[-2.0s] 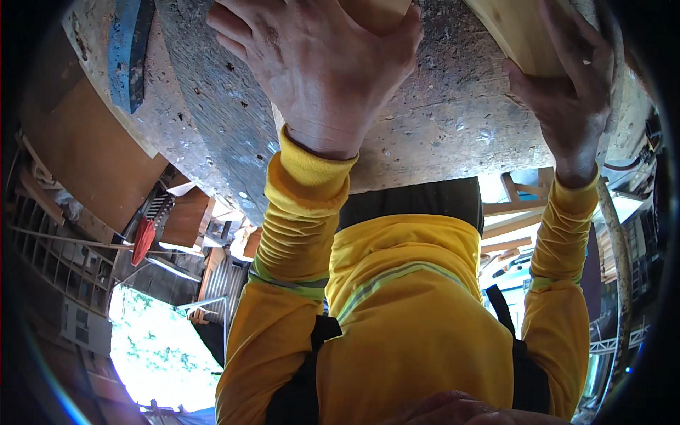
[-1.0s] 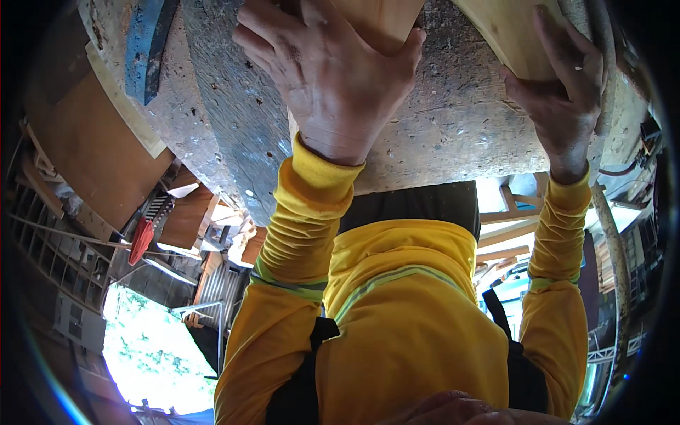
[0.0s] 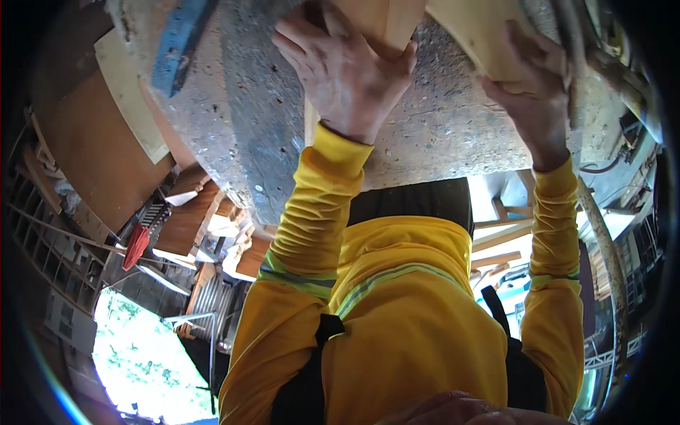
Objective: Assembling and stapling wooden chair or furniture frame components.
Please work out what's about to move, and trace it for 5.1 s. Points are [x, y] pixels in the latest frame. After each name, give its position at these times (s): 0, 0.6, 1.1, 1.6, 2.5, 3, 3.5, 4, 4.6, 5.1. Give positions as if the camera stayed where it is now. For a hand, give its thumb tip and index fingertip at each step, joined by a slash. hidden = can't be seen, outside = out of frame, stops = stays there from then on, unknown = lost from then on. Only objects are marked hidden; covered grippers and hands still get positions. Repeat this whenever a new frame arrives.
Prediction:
V-shaped wooden leg frame: [462, 16] outside outside outside outside outside stops
yellow pneumatic nail gun: hidden [640, 125] [640, 125] [640, 125] [640, 125] [640, 125] [640, 125] [640, 125] [640, 125] [633, 87]
left hand: [412, 48]/outside [414, 21]/outside [411, 19]/outside outside outside unknown
right hand: [483, 77]/[503, 32] [459, 28]/outside outside unknown

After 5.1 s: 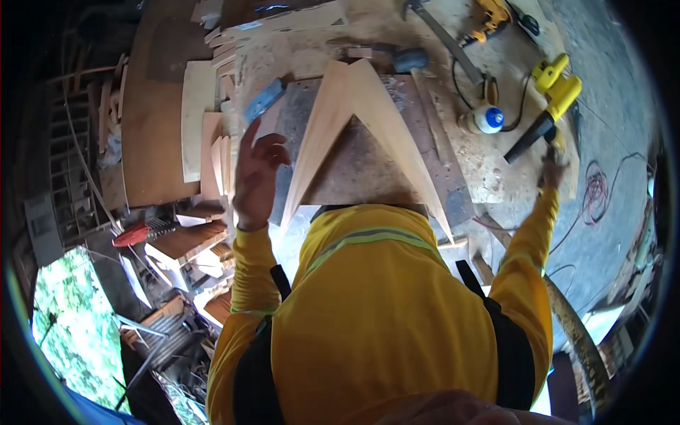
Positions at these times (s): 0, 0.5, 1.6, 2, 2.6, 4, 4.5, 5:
yellow pneumatic nail gun: [556, 143] [477, 184] [330, 92] [374, 89] [356, 89] [348, 80] stops
left hand: [255, 177]/[257, 120] [338, 170]/[334, 140] [365, 114]/[325, 66] [356, 123]/[325, 94] unknown
right hand: [543, 156]/[570, 160] [466, 211]/[464, 219] [362, 112]/[366, 91] [393, 114]/[395, 114] [377, 112]/[378, 110] [371, 98]/[372, 96] stops

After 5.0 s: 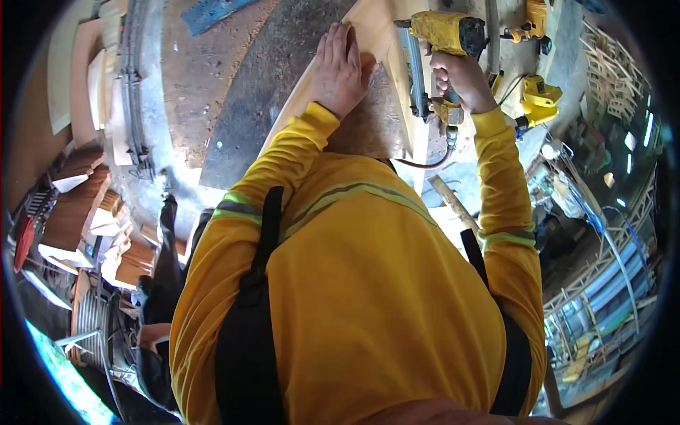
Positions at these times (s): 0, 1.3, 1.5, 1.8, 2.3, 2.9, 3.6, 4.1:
V-shaped wooden leg frame: [377, 27] [415, 48] [382, 20] [386, 21] [463, 106] outside outside [383, 65]
yellow pneumatic nail gun: [440, 42] [513, 132] stops
left hand: [375, 66]/[352, 32] [340, 150]/[316, 123] [282, 135]/[253, 117] [275, 127]/[250, 111] [315, 155]/[277, 95] outside outside [266, 158]/[284, 148]
right hand: [429, 59]/[425, 59] [416, 161]/[439, 148] [401, 159]/[418, 145] [405, 161]/[418, 149] [504, 239]/[501, 206] [259, 151]/[283, 115] [288, 183]/[287, 176] [388, 198]/[394, 194]

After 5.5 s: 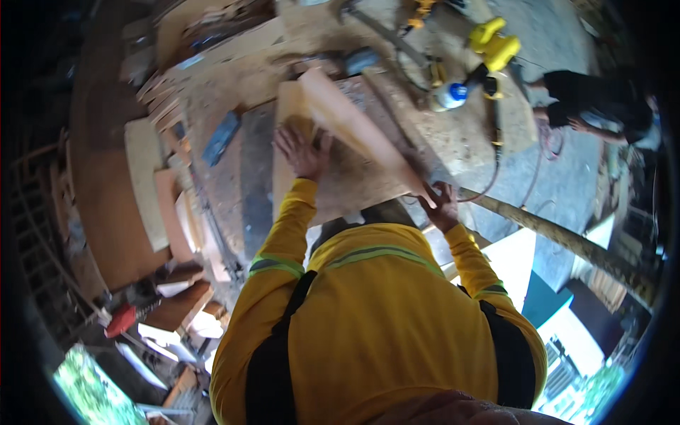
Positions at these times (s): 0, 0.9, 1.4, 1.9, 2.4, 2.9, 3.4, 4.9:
yellow pneumatic nail gun: [493, 98] [495, 94] [553, 164] [341, 98] [334, 100] [336, 100] [326, 86] [320, 80]
left hand: [331, 138]/[296, 121] [321, 134]/[287, 112] [319, 133]/[289, 113] [321, 121]/[282, 108] stops
right hand: [424, 198]/[425, 182] [491, 119]/[506, 107] [543, 169]/[544, 168] [357, 119]/[356, 111] [351, 118]/[349, 114] [352, 119]/[347, 114] [342, 103]/[342, 101] [334, 97]/[331, 95]

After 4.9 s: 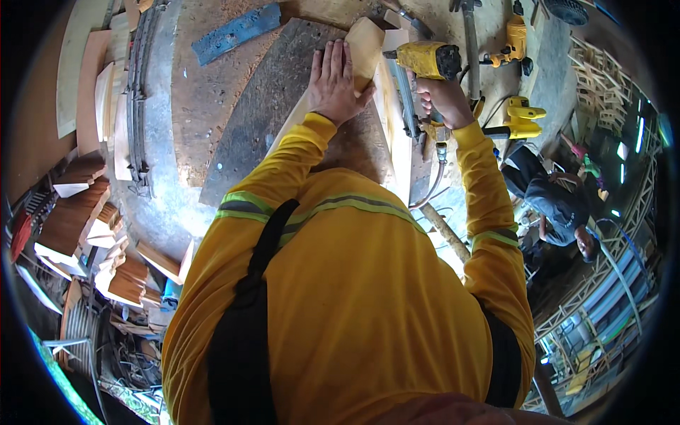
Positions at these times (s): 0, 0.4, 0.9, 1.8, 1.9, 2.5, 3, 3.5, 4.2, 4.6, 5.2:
V-shaped wooden leg frame: [377, 53] [376, 53] [376, 54] [374, 55] [374, 59] [358, 46] [374, 56] [372, 170] [116, 357] [131, 337] [153, 354]
yellow pneumatic nail gun: [425, 67] [424, 65] [425, 65] [420, 61] [422, 58] [467, 172] [472, 158] [472, 158] hidden hidden hidden
left hand: [372, 87]/[345, 44] [374, 85]/[345, 43] [374, 87]/[345, 43] [375, 89]/[348, 45] [372, 87]/[343, 42] [290, 141]/[264, 118] [300, 155]/[278, 132] [258, 275]/[227, 256] [150, 347]/[135, 331] [145, 347]/[142, 337] [174, 356]/[172, 353]
right hand: [416, 86]/[412, 79] [416, 84]/[412, 77] [419, 85]/[409, 74] [409, 81]/[407, 80] [408, 76]/[410, 81] [454, 171]/[456, 170] [373, 174]/[398, 154] [368, 195]/[381, 165] [171, 290]/[151, 283] [124, 280]/[113, 281] [128, 336]/[121, 335]

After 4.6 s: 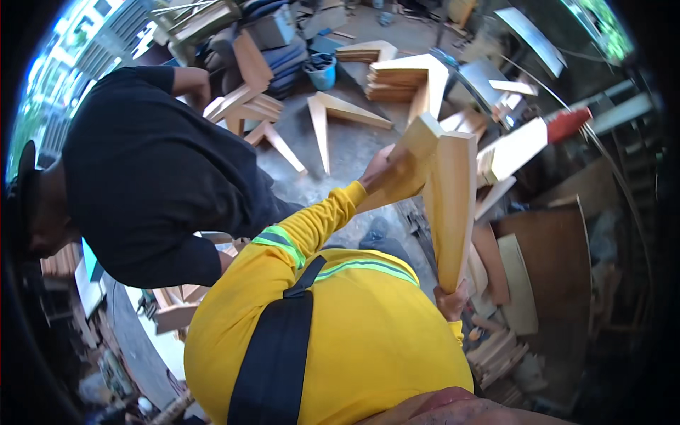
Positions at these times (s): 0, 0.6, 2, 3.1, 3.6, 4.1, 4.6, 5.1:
V-shaped wooden leg frame: [436, 159] [367, 60] [319, 111] [333, 98] stops
tapered wooden plank: hidden hidden hidden [453, 99] [452, 126] [460, 119] [459, 97] [440, 91]
left hand: [411, 160]/[408, 151] [323, 72]/[326, 71] [326, 134]/[314, 133] [345, 148]/[341, 147] [393, 144]/[389, 137] [448, 122]/[445, 120] [448, 102]/[449, 111] [423, 87]/[429, 101]
right hand: [438, 285]/[455, 277] [435, 125]/[447, 123] [364, 120]/[363, 112] [437, 112]/[452, 114] [435, 133]/[449, 144] [448, 130]/[450, 137] [453, 148]/[464, 157] [460, 150]/[469, 161]

